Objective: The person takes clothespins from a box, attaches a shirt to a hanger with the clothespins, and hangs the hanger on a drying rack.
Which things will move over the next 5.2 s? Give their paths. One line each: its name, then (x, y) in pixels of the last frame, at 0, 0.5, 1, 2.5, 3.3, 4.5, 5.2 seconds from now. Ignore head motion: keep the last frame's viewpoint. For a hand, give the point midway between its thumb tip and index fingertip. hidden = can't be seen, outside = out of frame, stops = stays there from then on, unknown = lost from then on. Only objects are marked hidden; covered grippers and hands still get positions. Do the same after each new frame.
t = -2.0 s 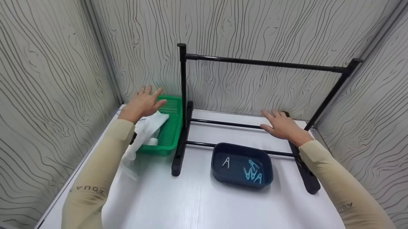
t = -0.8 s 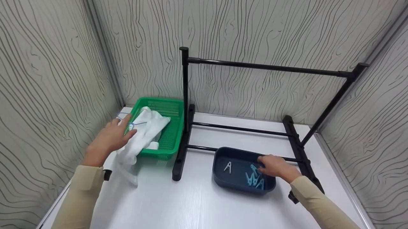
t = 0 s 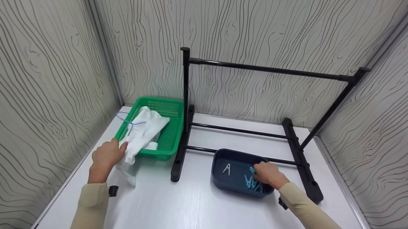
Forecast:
white shirt: (142, 134) (143, 131) (143, 132) (140, 132) (139, 129) (133, 130) (150, 129)
blue wire hanger: (131, 124) (132, 124) (132, 123) (147, 107) (145, 102) (150, 99) (164, 98)
light blue clothespin: (252, 170) (252, 170) (249, 172) (252, 161) (252, 158) (260, 143) (262, 129)
left hand: (127, 151) (132, 158) (131, 158) (127, 137) (118, 132) (97, 130) (106, 130)
right hand: (261, 180) (261, 180) (259, 178) (259, 166) (258, 162) (265, 147) (270, 134)

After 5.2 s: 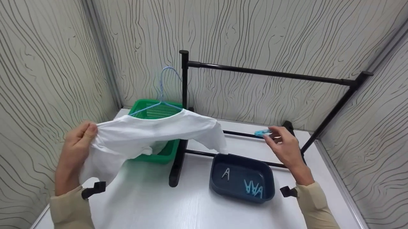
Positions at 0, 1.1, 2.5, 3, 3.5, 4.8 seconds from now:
white shirt: (147, 135) (172, 139) (184, 144) (188, 145) (191, 145) (192, 141)
blue wire hanger: (162, 102) (191, 112) (203, 116) (208, 117) (211, 118) (207, 110)
light blue clothespin: (262, 134) (253, 128) (242, 137) (244, 138) (244, 139) (243, 123)
left hand: (102, 135) (134, 134) (144, 135) (148, 134) (151, 134) (155, 140)
right hand: (270, 139) (264, 134) (253, 142) (256, 142) (255, 143) (264, 140)

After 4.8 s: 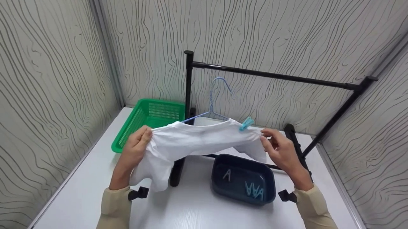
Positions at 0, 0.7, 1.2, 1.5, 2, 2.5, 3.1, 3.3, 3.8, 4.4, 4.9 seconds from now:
blue wire hanger: (211, 111) (217, 120) (226, 122) (226, 122) (219, 114) (219, 112) (216, 111) (216, 111) (216, 112) (218, 113) (220, 113)
light blue clothespin: (246, 125) (250, 136) (255, 140) (254, 140) (247, 128) (240, 124) (237, 122) (237, 122) (238, 123) stops
light blue clothespin: (249, 188) (249, 188) (249, 188) (249, 188) (249, 188) (249, 188) (249, 188) (247, 188) (246, 186) (249, 175) (247, 160)
left hand: (158, 140) (163, 145) (168, 149) (163, 147) (157, 141) (158, 139) (157, 141) (158, 141) (157, 143) (158, 142) (162, 142)
right hand: (266, 142) (256, 147) (258, 152) (258, 152) (265, 152) (255, 176) (254, 191) (251, 191) (253, 193) (255, 184) (251, 168)

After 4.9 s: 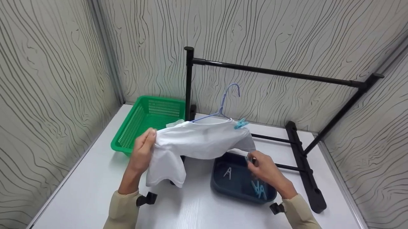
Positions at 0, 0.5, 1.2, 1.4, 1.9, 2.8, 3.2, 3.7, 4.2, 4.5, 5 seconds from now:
blue wire hanger: (221, 112) (223, 112) (226, 117) (227, 117) (234, 108) (238, 117) (239, 117) (240, 117) (240, 116) (241, 114) (245, 114)
light blue clothespin: (241, 124) (242, 124) (244, 129) hidden hidden (252, 132) (254, 131) (254, 131) (253, 129) (255, 127) (254, 125)
light blue clothespin: (249, 160) (249, 147) (238, 131) (232, 127) (215, 122) (194, 128) (194, 129) (194, 130) (195, 129) (195, 129) (203, 132)
left hand: (162, 141) (164, 142) (168, 144) (169, 144) (174, 145) (181, 143) (183, 143) (183, 145) (184, 146) (184, 147) (192, 150)
right hand: (252, 167) (251, 153) (242, 134) (237, 129) (220, 127) (198, 131) (199, 132) (199, 133) (205, 129) (215, 130) (219, 135)

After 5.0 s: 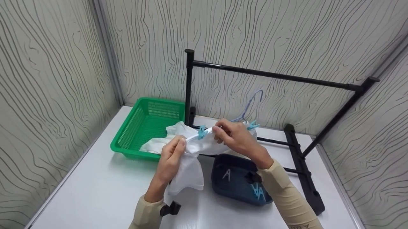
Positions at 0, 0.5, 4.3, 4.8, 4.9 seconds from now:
white shirt: (194, 150) (189, 148) (207, 165) (204, 166) (203, 164)
blue wire hanger: (244, 115) (243, 110) (222, 88) stops
light blue clothespin: (252, 126) (249, 119) hidden hidden hidden
light blue clothespin: (202, 132) (209, 129) (215, 111) (218, 112) (218, 110)
left hand: (191, 151) (180, 144) unknown
right hand: (218, 136) (220, 131) (219, 110) stops

